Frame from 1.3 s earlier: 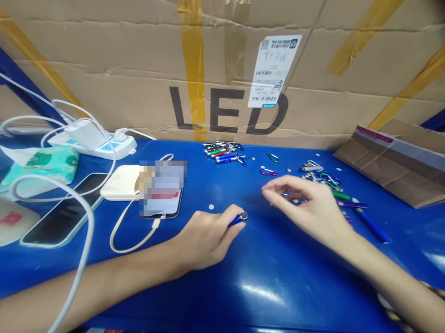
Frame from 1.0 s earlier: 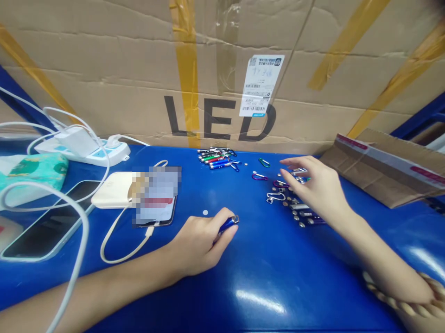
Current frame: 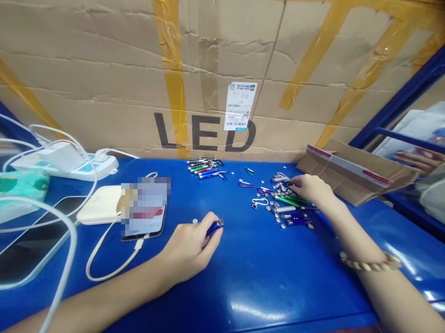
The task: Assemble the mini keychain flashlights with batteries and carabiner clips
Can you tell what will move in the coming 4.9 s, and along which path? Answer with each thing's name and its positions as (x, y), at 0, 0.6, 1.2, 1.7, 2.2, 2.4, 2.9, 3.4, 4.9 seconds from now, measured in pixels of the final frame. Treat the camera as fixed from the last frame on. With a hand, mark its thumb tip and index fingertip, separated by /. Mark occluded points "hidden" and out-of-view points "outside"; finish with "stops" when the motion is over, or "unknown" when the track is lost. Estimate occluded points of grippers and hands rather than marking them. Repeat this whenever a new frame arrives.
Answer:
blue mini flashlight body: (213, 228) (214, 227) (205, 222) (206, 223) (197, 222) (201, 225) (198, 225) (200, 221) (210, 227)
blue carabiner clip: hidden hidden (282, 182) (224, 231) (219, 221) (221, 227) (220, 223) (224, 235) (224, 228)
left hand: (218, 229)/(218, 232) (218, 230)/(219, 231) (216, 221)/(209, 226) (218, 225)/(209, 229) (209, 217)/(204, 219) (211, 222)/(204, 226) (211, 222)/(204, 226) (216, 222)/(208, 222) (215, 228)/(215, 233)
right hand: (292, 186)/(289, 183) (289, 182)/(286, 179) (274, 177)/(277, 178) (222, 220)/(215, 219) (223, 230)/(216, 215) (225, 236)/(219, 223) (225, 230)/(216, 217) (220, 226)/(210, 220) (225, 232)/(225, 236)

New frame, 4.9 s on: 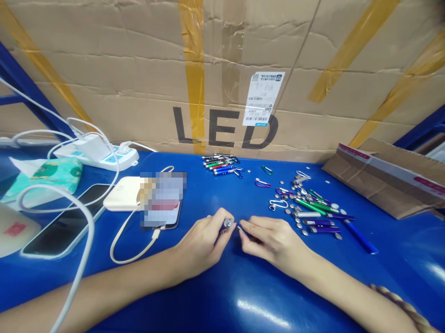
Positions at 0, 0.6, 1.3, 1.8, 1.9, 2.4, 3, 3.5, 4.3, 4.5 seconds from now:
blue mini flashlight body: (225, 225) (228, 220) (227, 215) (225, 212) (225, 209) (224, 212) (230, 215) (221, 215) hidden hidden
blue carabiner clip: (241, 228) (242, 215) (255, 206) (252, 203) (252, 203) (258, 208) (238, 216) (241, 215) (234, 216) (239, 215)
silver flashlight end cap: hidden hidden (247, 200) (245, 200) (246, 200) (248, 205) hidden hidden (234, 220) (235, 212)
left hand: (231, 227)/(230, 232) (231, 221)/(232, 228) (223, 215)/(237, 218) (225, 212)/(234, 198) (225, 209)/(235, 197) (228, 217)/(233, 205) (238, 223)/(240, 223) (230, 214)/(234, 218) (230, 210)/(233, 223) (233, 215)/(236, 224)
right hand: (241, 232)/(240, 236) (249, 224)/(243, 223) (289, 179)/(286, 179) (251, 207)/(242, 196) (251, 205)/(243, 199) (254, 210)/(251, 206) (243, 218)/(232, 209) (244, 218)/(236, 210) (235, 233)/(228, 205) (238, 226)/(228, 208)

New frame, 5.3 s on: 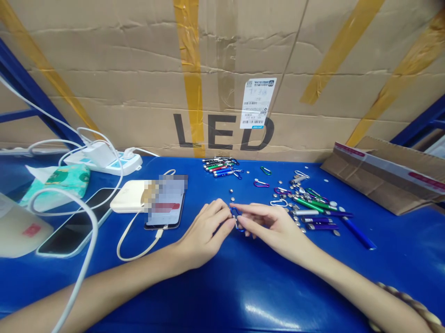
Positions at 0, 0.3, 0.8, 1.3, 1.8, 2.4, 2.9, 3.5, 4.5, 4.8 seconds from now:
blue carabiner clip: (235, 218) (243, 211) (241, 211) (236, 218) (239, 219) (238, 222) (239, 216) (238, 209) (236, 213) (239, 213)
left hand: (232, 218)/(231, 230) (234, 220)/(235, 227) (230, 213)/(233, 214) (228, 213)/(232, 216) (228, 217)/(235, 217) (227, 216)/(234, 218) (233, 218)/(234, 215) (236, 220)/(229, 231) (228, 211)/(234, 215) (230, 214)/(236, 215)
right hand: (238, 220)/(228, 211) (240, 217)/(240, 215) (240, 212)/(231, 210) (238, 223)/(241, 241) (241, 221)/(255, 250) (239, 227)/(232, 232) (243, 218)/(234, 216) (243, 214)/(236, 212) (238, 221)/(235, 211) (241, 218)/(240, 215)

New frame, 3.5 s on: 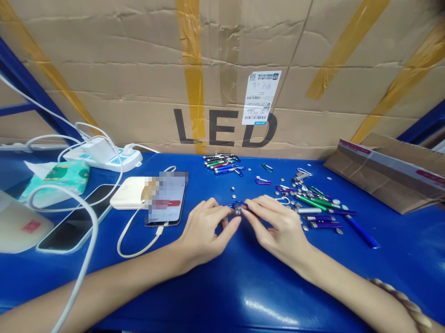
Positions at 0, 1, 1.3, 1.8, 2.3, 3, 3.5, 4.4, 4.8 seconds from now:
left hand: (237, 218)/(230, 228) (229, 209)/(236, 212) (231, 212)/(237, 212) (233, 214)/(233, 220) (231, 210)/(234, 213) (230, 213)/(233, 220) (234, 218)/(238, 221) (239, 221)/(234, 228) (238, 217)/(230, 234)
right hand: (245, 212)/(238, 210) (240, 218)/(237, 209) (243, 216)/(241, 213) (245, 215)/(234, 194) (241, 216)/(231, 196) (244, 224)/(229, 204) (246, 222)/(238, 215) (247, 218)/(240, 208) (243, 220)/(239, 207)

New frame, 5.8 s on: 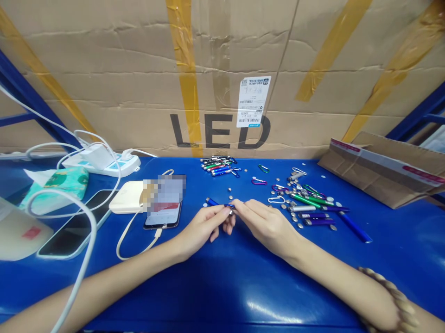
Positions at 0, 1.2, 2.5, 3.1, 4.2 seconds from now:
blue mini flashlight body: (213, 203) (223, 211) (220, 211) (226, 219) (218, 215)
blue carabiner clip: (233, 209) (258, 200) hidden (263, 186) (263, 186)
silver flashlight end cap: hidden (249, 199) hidden (255, 185) (255, 185)
silver button battery: (231, 197) (231, 197) (225, 210) hidden hidden
left hand: (235, 206)/(232, 226) (224, 209)/(231, 198) (225, 212)/(224, 208) (231, 220)/(233, 216) (223, 215)/(221, 212)
right hand: (245, 213)/(233, 205) (249, 201)/(245, 200) (243, 206)/(238, 202) (249, 221)/(235, 215) (237, 203)/(227, 194)

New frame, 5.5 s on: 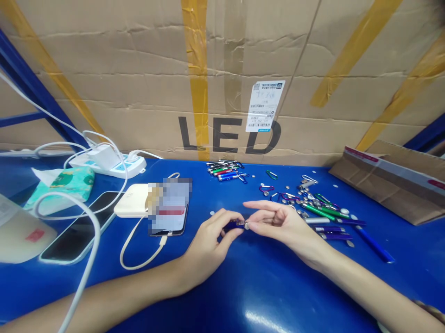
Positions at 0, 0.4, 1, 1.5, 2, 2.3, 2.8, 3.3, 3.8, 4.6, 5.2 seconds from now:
blue mini flashlight body: (234, 225) (235, 225) (238, 228) (235, 225) (240, 225) (242, 228) (245, 232) (247, 240) (247, 236) (243, 241) (235, 232)
silver flashlight end cap: (266, 193) (266, 193) (266, 193) (265, 192) (254, 215) (252, 225) (255, 231) (258, 238) (256, 234) (250, 241) (248, 233)
left hand: (240, 227)/(246, 225) (240, 227)/(246, 228) (240, 228)/(247, 226) (241, 227)/(244, 223) (240, 226)/(250, 226) (241, 230)/(252, 230) (241, 235)/(254, 236) (246, 246)/(256, 241) (243, 239)/(256, 233) (242, 244)/(258, 240) (243, 231)/(250, 233)
right hand: (249, 224)/(241, 204) (250, 224)/(243, 207) (254, 212)/(245, 203) (266, 196)/(265, 195) (256, 218)/(256, 216) (255, 228)/(253, 227) (255, 235)/(255, 234) (262, 236)/(260, 245) (253, 238)/(261, 248) (248, 252)/(253, 264) (257, 236)/(251, 235)

